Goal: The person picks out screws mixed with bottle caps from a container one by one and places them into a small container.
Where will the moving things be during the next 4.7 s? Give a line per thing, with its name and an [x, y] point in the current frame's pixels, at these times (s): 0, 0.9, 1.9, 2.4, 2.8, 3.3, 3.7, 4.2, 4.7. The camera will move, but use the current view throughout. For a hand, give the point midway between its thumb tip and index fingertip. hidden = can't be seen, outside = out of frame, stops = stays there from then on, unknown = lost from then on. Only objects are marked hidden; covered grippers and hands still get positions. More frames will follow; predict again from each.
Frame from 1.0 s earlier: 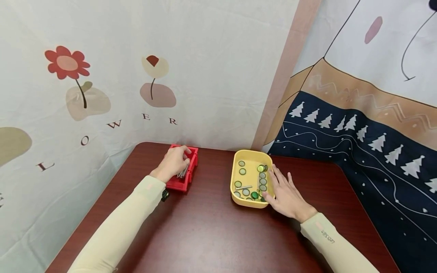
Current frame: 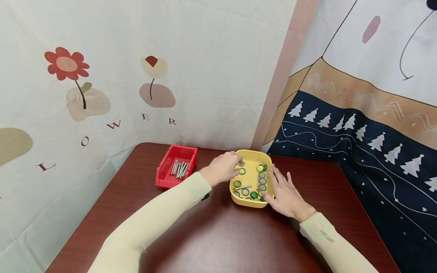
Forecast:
long silver screw: [258, 182] hidden hidden hidden hidden [247, 165] [237, 159] [221, 156] [204, 154]
left hand: [235, 167] [257, 179] [254, 180] [253, 181] [253, 176] [243, 168] [234, 163] [216, 158] [199, 156]

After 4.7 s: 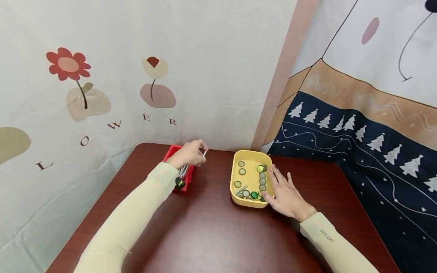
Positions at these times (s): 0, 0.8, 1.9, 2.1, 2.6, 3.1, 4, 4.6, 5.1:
long silver screw: [204, 154] [185, 156] [186, 164] [185, 165] hidden hidden hidden hidden hidden
left hand: [200, 156] [181, 158] [180, 165] [178, 164] [177, 160] [183, 156] [205, 159] [232, 169] [241, 182]

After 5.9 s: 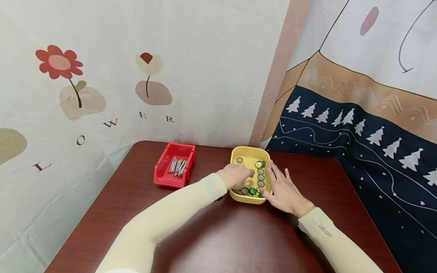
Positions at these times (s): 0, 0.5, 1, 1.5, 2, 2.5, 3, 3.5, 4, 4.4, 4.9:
long silver screw: [246, 182] [244, 170] [232, 164] [220, 160] [211, 159] [204, 156] [194, 154] [187, 153] [183, 154] [184, 158] [183, 162]
left hand: [243, 180] [239, 173] [229, 166] [217, 163] [207, 161] [198, 159] [188, 156] [180, 153] [178, 155] [177, 159] [178, 161]

